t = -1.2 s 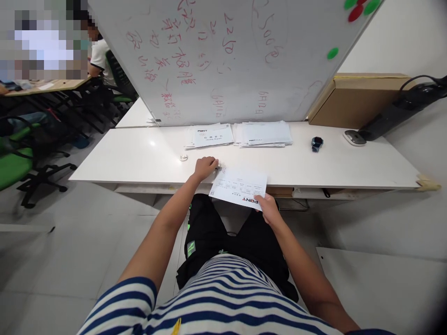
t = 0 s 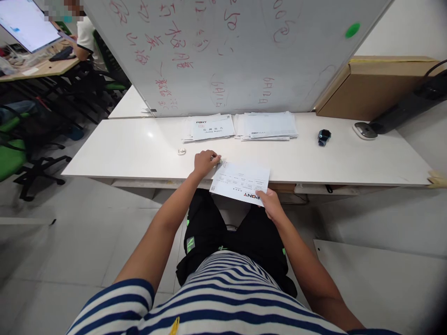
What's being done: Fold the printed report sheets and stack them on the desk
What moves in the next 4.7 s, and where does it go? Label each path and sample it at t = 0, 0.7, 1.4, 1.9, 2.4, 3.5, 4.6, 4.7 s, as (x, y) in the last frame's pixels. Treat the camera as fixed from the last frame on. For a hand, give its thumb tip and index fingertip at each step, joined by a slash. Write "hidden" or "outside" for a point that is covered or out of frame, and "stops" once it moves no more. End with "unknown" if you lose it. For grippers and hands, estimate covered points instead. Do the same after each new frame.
printed PONY report with table: (241, 182) (241, 184) (263, 196) (257, 196) (231, 137) (211, 125) stops
beige stapler: (218, 162) (217, 161) (210, 157) stops
left hand: (219, 156)/(217, 160) (216, 154)/(216, 151) (198, 150)/(205, 154) (202, 151)/(206, 156) (206, 153)/(208, 155) stops
right hand: (255, 192)/(252, 187) (256, 192)/(253, 187) (290, 207)/(283, 197) (283, 205)/(278, 195) (246, 143)/(246, 142) (255, 141)/(263, 129) (262, 142)/(258, 137) (263, 142)/(259, 137)

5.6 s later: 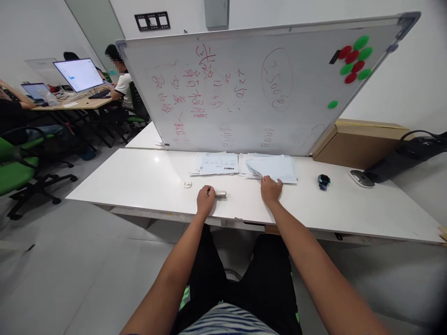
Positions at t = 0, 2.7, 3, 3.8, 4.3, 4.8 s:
set of report sheets with PONY cover: (270, 167) (241, 231) (249, 239) (231, 227) (235, 229) (238, 231)
left hand: (212, 189)/(214, 191) (229, 251)/(228, 250) (237, 256)/(236, 255) (223, 247)/(221, 238) (218, 224)/(230, 226) (222, 234)/(228, 229)
right hand: (264, 178)/(264, 180) (273, 181)/(275, 176) (271, 186)/(270, 182) (276, 168)/(271, 169) (253, 245)/(245, 238) (252, 252)/(244, 245)

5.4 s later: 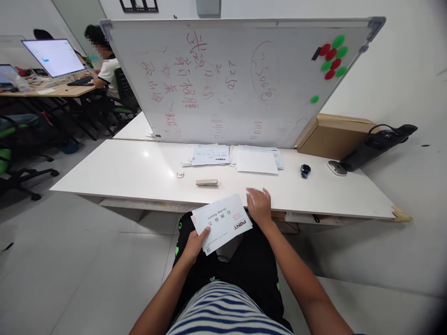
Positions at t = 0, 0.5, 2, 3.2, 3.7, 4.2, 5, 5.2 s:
set of report sheets with PONY cover: (222, 222) (217, 227) (233, 219) (236, 226) (239, 192) (233, 185) (233, 187) (236, 188)
left hand: (210, 227)/(210, 228) (205, 232)/(206, 233) (208, 219)/(219, 218) (216, 232)/(218, 223) (219, 199)/(217, 193) (219, 193)/(217, 189) (221, 192)/(221, 191) (223, 194)/(222, 198)
right hand: (249, 196)/(245, 189) (252, 172)/(249, 170) (231, 240)/(223, 231) (254, 222)/(253, 219) (257, 197)/(259, 190) (245, 192)/(247, 186) (243, 194)/(241, 192) (246, 196)/(244, 193)

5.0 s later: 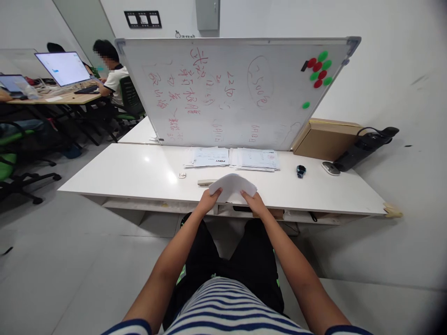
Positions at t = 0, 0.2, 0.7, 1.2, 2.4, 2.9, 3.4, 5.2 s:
beige stapler: (206, 182) (206, 182) (206, 182) (216, 184) (217, 178) (216, 180) (210, 182) (212, 183)
set of report sheets with PONY cover: (233, 185) (236, 186) (245, 195) (239, 211) (232, 205) (231, 208) (249, 209) hidden
left hand: (222, 190)/(222, 189) (224, 192)/(223, 197) (225, 188)/(223, 179) (216, 180)/(218, 184) (223, 175)/(218, 173) (224, 177)/(217, 169) (201, 167)/(202, 170) (203, 176)/(201, 175)
right hand: (242, 192)/(240, 190) (245, 193)/(243, 192) (254, 207)/(254, 205) (250, 218)/(249, 216) (243, 214)/(241, 213) (242, 215)/(240, 214) (263, 217)/(262, 215) unknown

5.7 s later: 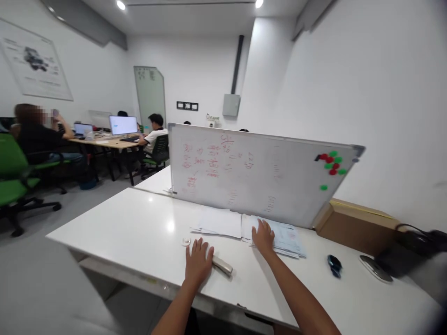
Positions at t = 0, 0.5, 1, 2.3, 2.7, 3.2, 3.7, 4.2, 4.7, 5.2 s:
set of report sheets with red stamps: (279, 235) (279, 235) (280, 240) (263, 313) (286, 291) (275, 283) (273, 282) (273, 282) (277, 283) (274, 279)
left hand: (211, 251)/(209, 245) (212, 250)/(210, 245) (212, 250)/(210, 245) (245, 303)/(254, 300) (261, 276)/(261, 278) (260, 273)/(257, 270) (260, 273)/(257, 269) (257, 265)/(254, 276) (256, 264)/(254, 276) (250, 260)/(252, 272)
right hand: (255, 229)/(258, 221) (270, 254)/(265, 245) (269, 254)/(265, 248) outside outside (277, 252)/(274, 241) (279, 255)/(272, 248) (278, 252)/(272, 250) (282, 246)/(277, 240) (282, 301)/(272, 284)

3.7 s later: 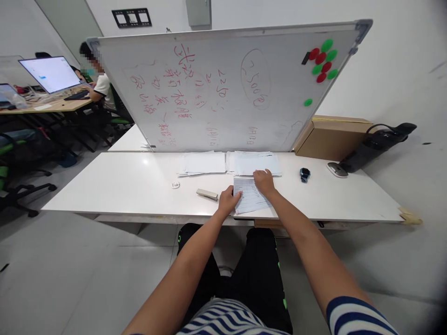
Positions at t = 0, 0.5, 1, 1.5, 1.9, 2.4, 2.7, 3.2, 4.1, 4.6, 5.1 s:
set of report sheets with red stamps: (252, 196) (252, 196) (255, 196) (252, 194) (254, 195) (255, 194) (251, 197) (252, 197) (253, 193) (253, 193) (283, 211)
left hand: (240, 193)/(238, 191) (237, 188)/(236, 196) (236, 188)/(236, 196) (231, 186)/(234, 194) (232, 185)/(234, 194) (235, 187)/(234, 195) (235, 188)/(234, 195) (235, 188)/(235, 194) (233, 185)/(234, 194) (238, 190)/(238, 191) (260, 231)/(274, 228)
right hand: (258, 177)/(253, 174) (257, 175)/(253, 175) (260, 170)/(256, 166) (256, 206)/(249, 198) (252, 212)/(246, 205) (249, 212)/(245, 205) (257, 180)/(254, 174) (258, 176)/(252, 173) (256, 206)/(250, 198) (252, 213)/(245, 207) (290, 202)/(276, 197)

